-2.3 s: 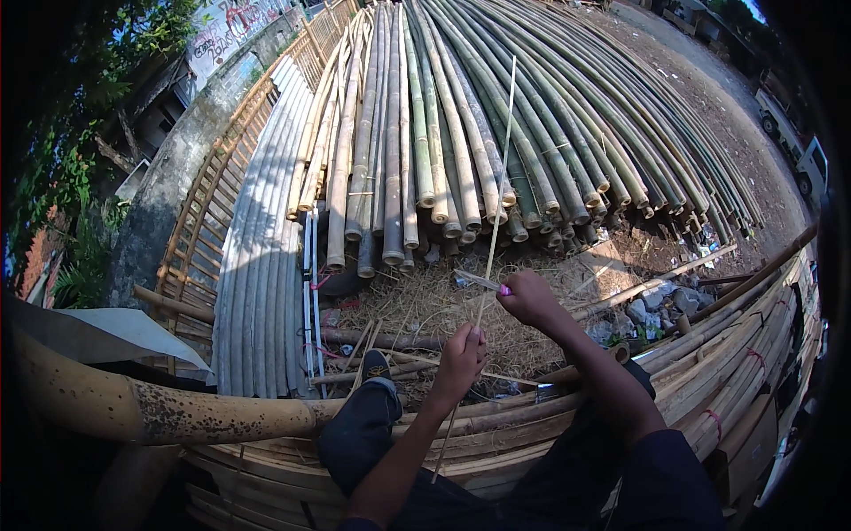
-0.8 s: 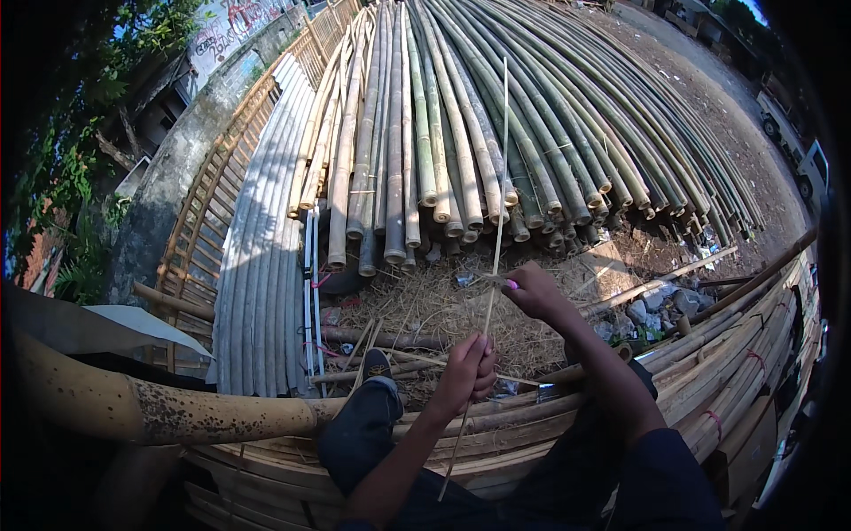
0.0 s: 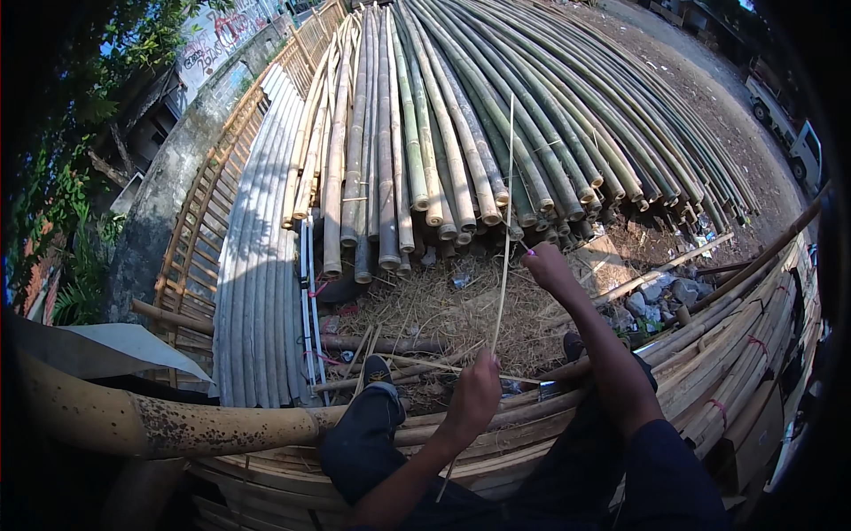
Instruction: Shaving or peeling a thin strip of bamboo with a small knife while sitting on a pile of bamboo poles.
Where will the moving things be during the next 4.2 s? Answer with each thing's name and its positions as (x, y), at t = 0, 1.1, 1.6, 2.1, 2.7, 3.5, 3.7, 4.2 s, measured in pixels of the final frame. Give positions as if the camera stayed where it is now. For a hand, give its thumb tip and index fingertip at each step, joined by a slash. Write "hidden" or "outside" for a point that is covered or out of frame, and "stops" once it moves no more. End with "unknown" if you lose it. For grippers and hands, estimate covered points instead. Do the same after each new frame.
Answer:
thin bamboo strip: (500, 312) (480, 295) (488, 308) (525, 299) (488, 300) (472, 304) (487, 315) (484, 314)
small knife with pink handle: (528, 250) (478, 319) (498, 283) (582, 209) (526, 247) (472, 330) (495, 267) (507, 252)
left hand: (492, 353)/(488, 358) (472, 326)/(476, 341) (482, 338)/(483, 356) (503, 356)/(501, 374) (479, 332)/(489, 348) (475, 335)/(475, 345) (489, 349)/(486, 358) (479, 328)/(485, 343)
right hand: (522, 255)/(531, 263) (478, 319)/(490, 315) (496, 287)/(507, 288) (570, 208)/(566, 232) (510, 244)/(516, 267) (480, 327)/(488, 325) (504, 273)/(512, 278) (494, 256)/(492, 271)

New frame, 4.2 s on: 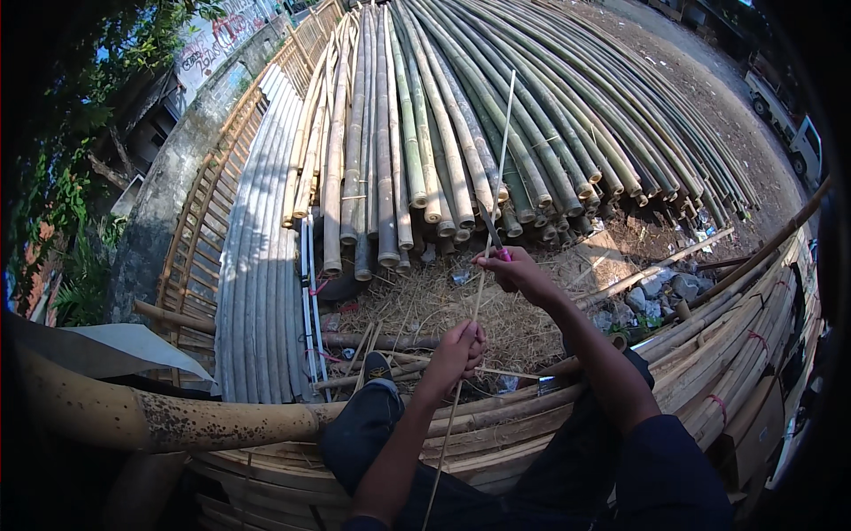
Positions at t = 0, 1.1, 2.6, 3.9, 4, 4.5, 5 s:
thin bamboo strip: (477, 308) (509, 335) (493, 331) (475, 329) stops
small knife with pink handle: (500, 247) (544, 227) (542, 230) (479, 307) (482, 307) (486, 301) (510, 254)
left hand: (473, 322)/(479, 337) (500, 353)/(499, 369) (485, 346)/(486, 350) (472, 336)/(482, 348) (477, 341)/(487, 354) (481, 341)/(489, 354) (473, 332)/(485, 338)
right hand: (486, 250)/(486, 265) (540, 231)/(545, 241) (533, 232)/(541, 241) (484, 307)/(495, 304) (485, 300)/(497, 297) (491, 294)/(503, 292) (497, 256)/(511, 275)

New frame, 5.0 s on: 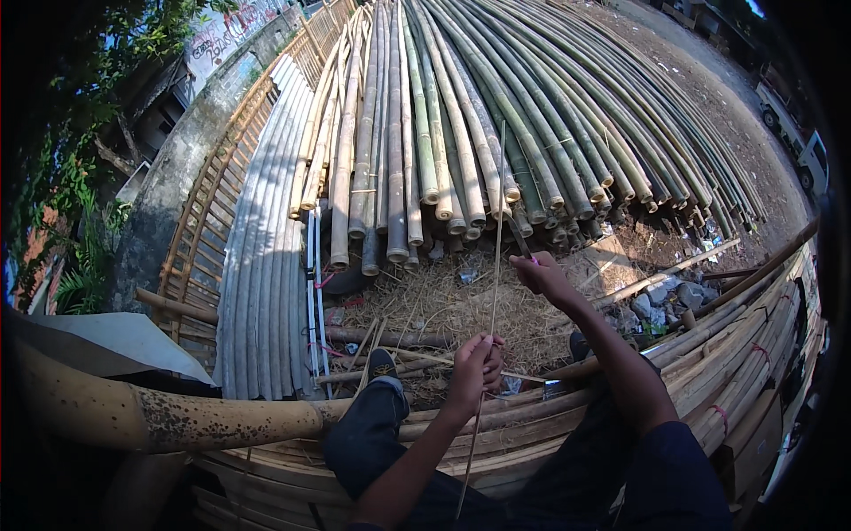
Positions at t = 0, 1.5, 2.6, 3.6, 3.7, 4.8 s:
thin bamboo strip: (493, 329) (501, 333) (478, 330) (511, 341) (490, 331) (474, 333)
small knife with pink handle: (529, 256) (517, 263) (486, 315) (527, 262) (506, 288) (478, 316)
left hand: (490, 334)/(501, 340) (495, 337)/(496, 357) (471, 319)/(475, 342) (503, 346)/(503, 369) (479, 327)/(481, 350) (469, 323)/(482, 336)
right hand: (516, 257)/(529, 277) (525, 259)/(532, 264) (490, 310)/(500, 311) (524, 262)/(533, 269) (498, 290)/(505, 296) (489, 304)/(496, 304)

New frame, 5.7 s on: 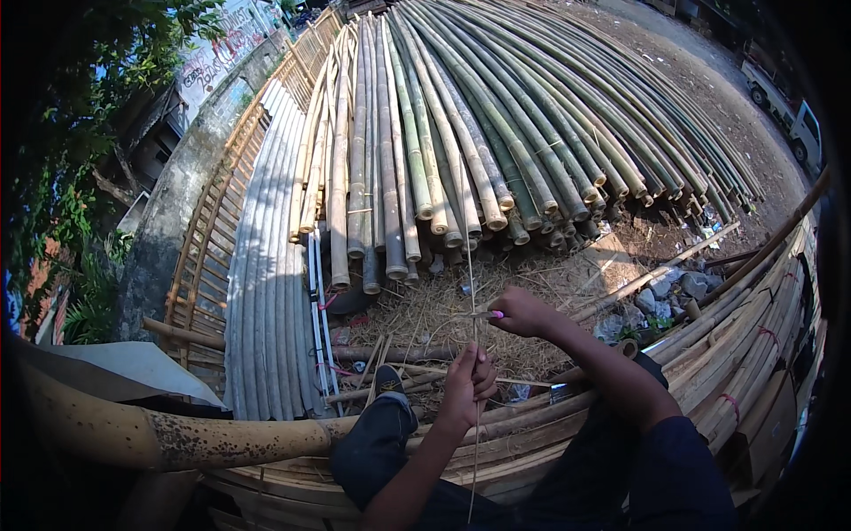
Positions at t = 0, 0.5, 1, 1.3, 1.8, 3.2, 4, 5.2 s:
thin bamboo strip: (476, 342) (491, 353) (499, 357) (537, 369) (560, 383) (478, 345) stops
small knife with pink handle: (489, 315) (489, 300) (496, 286) (574, 230) (597, 215) (484, 323) (489, 312) (485, 306)
left hand: (469, 342)/(482, 356) (479, 353)/(490, 370) (496, 364)/(506, 380) (528, 380)/(533, 398) (545, 399)/(551, 418) (480, 349)/(491, 361) (478, 342)/(489, 344) (475, 347)/(472, 345)
right hand: (494, 312)/(504, 310) (492, 299)/(500, 299) (504, 286)/(515, 286) (566, 233)/(573, 240) (587, 216)/(596, 226) (489, 315)/(499, 313) (494, 314)/(504, 312) (490, 307)/(501, 307)

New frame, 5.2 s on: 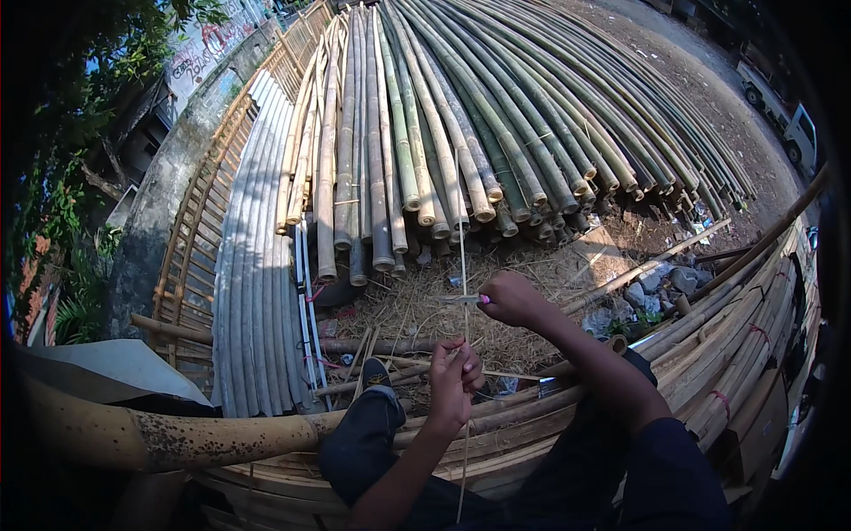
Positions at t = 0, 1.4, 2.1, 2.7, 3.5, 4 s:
small knife with pink handle: (476, 299) (472, 318) (473, 318) (486, 301) (470, 303) (465, 314)

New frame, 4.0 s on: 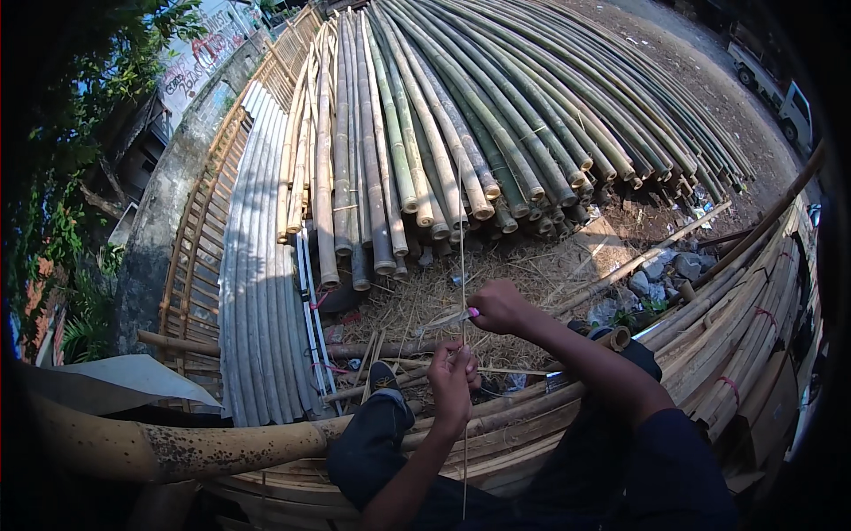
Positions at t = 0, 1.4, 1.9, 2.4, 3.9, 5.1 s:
thin bamboo strip: (464, 342) (469, 339) (479, 342) (486, 339) (466, 336) (470, 335)
small knife with pink handle: (465, 315) (475, 312) (478, 307) (526, 226) (475, 284) (489, 259)
left hand: (466, 345)/(463, 344) (461, 334)/(476, 340) (472, 344)/(489, 352) (475, 341)/(481, 359) (459, 331)/(473, 345) (466, 331)/(483, 344)
right hand: (474, 310)/(480, 307) (479, 312)/(488, 308) (481, 305)/(493, 302) (510, 225)/(510, 242) (460, 312)/(472, 311) (467, 273)/(470, 279)

